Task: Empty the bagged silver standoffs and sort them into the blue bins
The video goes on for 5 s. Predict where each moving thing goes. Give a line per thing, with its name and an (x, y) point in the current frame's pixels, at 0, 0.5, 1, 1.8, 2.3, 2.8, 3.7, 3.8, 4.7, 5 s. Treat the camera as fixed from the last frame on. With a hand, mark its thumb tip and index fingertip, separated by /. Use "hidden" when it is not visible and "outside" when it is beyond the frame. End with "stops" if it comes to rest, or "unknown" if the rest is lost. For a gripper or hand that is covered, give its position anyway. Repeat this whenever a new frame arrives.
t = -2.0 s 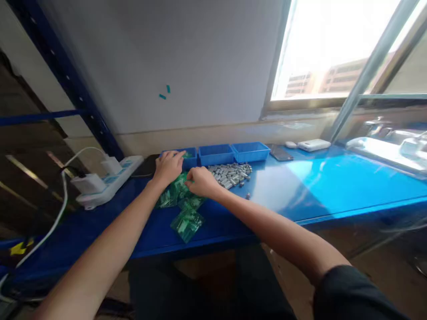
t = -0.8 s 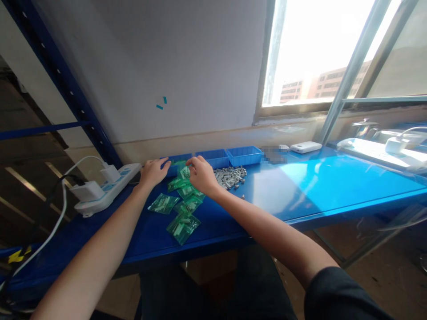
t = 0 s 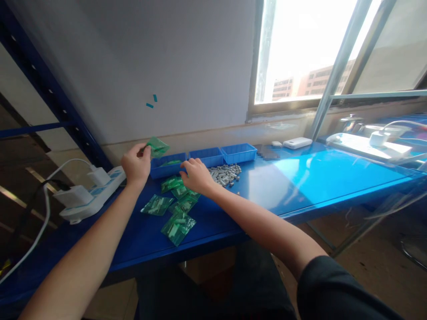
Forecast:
green plastic bag: (171, 184) (168, 185) (175, 170) (168, 159) hidden hidden hidden hidden hidden hidden
green plastic bag: hidden hidden (176, 184) (176, 182) (179, 171) (170, 150) hidden hidden hidden hidden
left hand: (148, 147)/(148, 144) (165, 160)/(163, 157) (177, 161)/(179, 157) (171, 163)/(172, 157) (172, 156)/(174, 165) (164, 155)/(164, 148) (173, 172)/(173, 162) (173, 172)/(172, 161) (167, 165)/(167, 156) (178, 165)/(183, 162)
right hand: (181, 173)/(181, 168) (168, 194)/(168, 187) (180, 171)/(175, 175) (176, 188)/(178, 181) (187, 162)/(188, 165) (183, 163)/(179, 163) (173, 185)/(172, 183) (174, 182)/(174, 181) (176, 190)/(178, 181) (176, 194)/(177, 192)

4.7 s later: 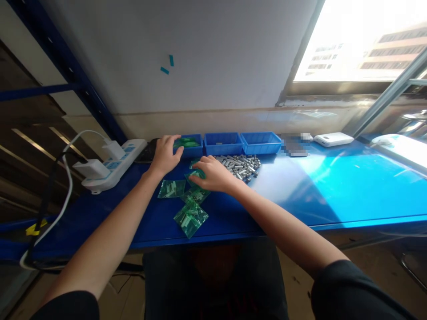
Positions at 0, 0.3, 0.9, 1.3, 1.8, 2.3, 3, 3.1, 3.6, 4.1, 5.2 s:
green plastic bag: (197, 175) (194, 170) (196, 146) (168, 130) hidden hidden hidden hidden hidden hidden hidden
green plastic bag: (194, 196) (194, 196) (194, 196) (194, 196) (197, 173) (192, 140) hidden hidden hidden hidden hidden
green plastic bag: (172, 188) (172, 188) (172, 188) (172, 188) (172, 188) (172, 188) (171, 183) (175, 180) (179, 167) (175, 135) hidden
green plastic bag: (191, 218) (191, 218) (191, 218) (191, 218) (191, 218) (191, 218) (191, 218) (191, 218) (191, 218) (191, 218) (179, 194)
left hand: (182, 146)/(181, 135) (194, 149)/(199, 146) (196, 147)/(199, 144) (171, 133)/(167, 127) (185, 137)/(186, 136) (189, 135)/(188, 136) (171, 136)/(168, 131) (174, 135)/(175, 132) (191, 141)/(194, 140) (172, 136)/(169, 133) (177, 138)/(173, 131)
right hand: (189, 177)/(192, 166) (189, 180)/(190, 177) (203, 149)/(202, 144) (194, 160)/(193, 153) (199, 171)/(189, 156) (195, 164)/(188, 159) (174, 193)/(169, 176) (182, 183)/(173, 174) (182, 176)/(186, 176) (203, 147)/(204, 143) (185, 198)/(181, 190)

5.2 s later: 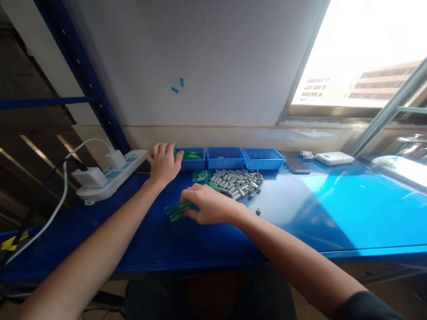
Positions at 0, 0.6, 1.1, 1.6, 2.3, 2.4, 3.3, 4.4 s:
green plastic bag: (179, 211) (188, 143) hidden hidden hidden hidden hidden hidden
green plastic bag: (213, 187) (213, 187) (202, 191) (196, 154) (167, 144) (170, 150) hidden hidden
green plastic bag: (201, 177) (201, 177) (201, 177) (201, 177) (202, 176) (201, 177) (198, 179) (178, 154)
left hand: (181, 152)/(178, 146) (187, 144)/(188, 142) (200, 152)/(200, 152) (192, 151)/(190, 148) (165, 136)/(159, 130) (171, 144)/(166, 139) (196, 179)/(198, 170) (176, 153)/(175, 148)
right hand: (185, 215)/(181, 206) (202, 169)/(203, 164) (200, 196)/(193, 193) (204, 178)/(197, 162) (201, 182)/(201, 170) (200, 184)/(201, 173) (196, 193)/(196, 185) (195, 196)/(195, 185)

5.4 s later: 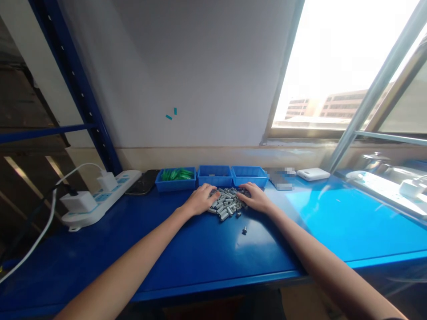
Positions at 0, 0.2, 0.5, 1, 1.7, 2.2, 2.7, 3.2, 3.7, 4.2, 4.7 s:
pile of silver standoffs: (227, 204) (227, 204) (228, 204) (226, 208) (223, 219) (223, 226) (220, 220) stops
left hand: (220, 193)/(218, 189) (223, 192)/(221, 186) (228, 197)/(227, 188) (226, 194)/(222, 187) (225, 201)/(221, 190) (225, 205)/(220, 193) (201, 184)/(199, 173) (198, 185)/(201, 176) (203, 192)/(209, 193) (207, 195)/(206, 197) (213, 179)/(215, 184)
right hand: (238, 194)/(238, 188) (231, 194)/(232, 187) (225, 197)/(224, 191) (221, 198)/(220, 190) (219, 207)/(213, 200) (219, 212)/(213, 205) (225, 180)/(227, 172) (224, 184)/(226, 181) (227, 176)/(227, 171) (215, 190)/(213, 190) (216, 184)/(211, 182)

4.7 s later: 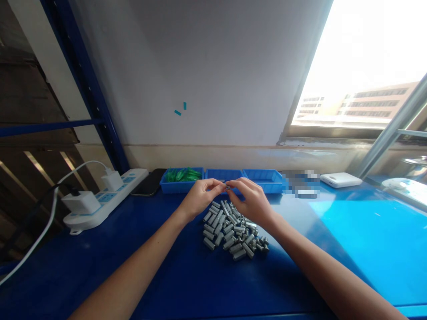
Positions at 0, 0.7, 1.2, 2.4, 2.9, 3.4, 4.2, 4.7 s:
left hand: (227, 184)/(228, 189) (224, 203)/(225, 203) (225, 202)/(225, 204) (225, 204)/(228, 203) (225, 203)/(230, 203) (225, 203)/(229, 203) stops
right hand: (230, 190)/(224, 187) (236, 201)/(234, 202) (237, 199)/(237, 203) (234, 200)/(226, 200) (237, 204)/(227, 203) (235, 201)/(227, 201) (233, 205)/(230, 207) (233, 204)/(227, 205)

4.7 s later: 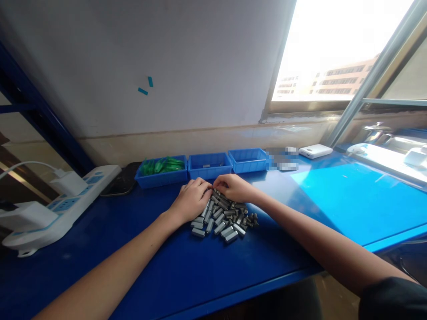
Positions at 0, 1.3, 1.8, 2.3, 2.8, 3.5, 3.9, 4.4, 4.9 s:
left hand: (211, 190)/(214, 190) (210, 190)/(211, 188) (213, 190)/(213, 188) (214, 189)/(213, 187) (211, 188)/(215, 189) (202, 187)/(207, 184) (200, 187)/(205, 176) (201, 182)/(204, 177) (190, 194)/(197, 192)
right hand: (220, 188)/(214, 190) (218, 185)/(214, 188) (215, 189)/(208, 188) (216, 182)/(211, 184) (233, 174)/(231, 172) (237, 165)/(237, 161) (208, 197)/(212, 193) (215, 194)/(212, 191) (216, 176)/(216, 168)

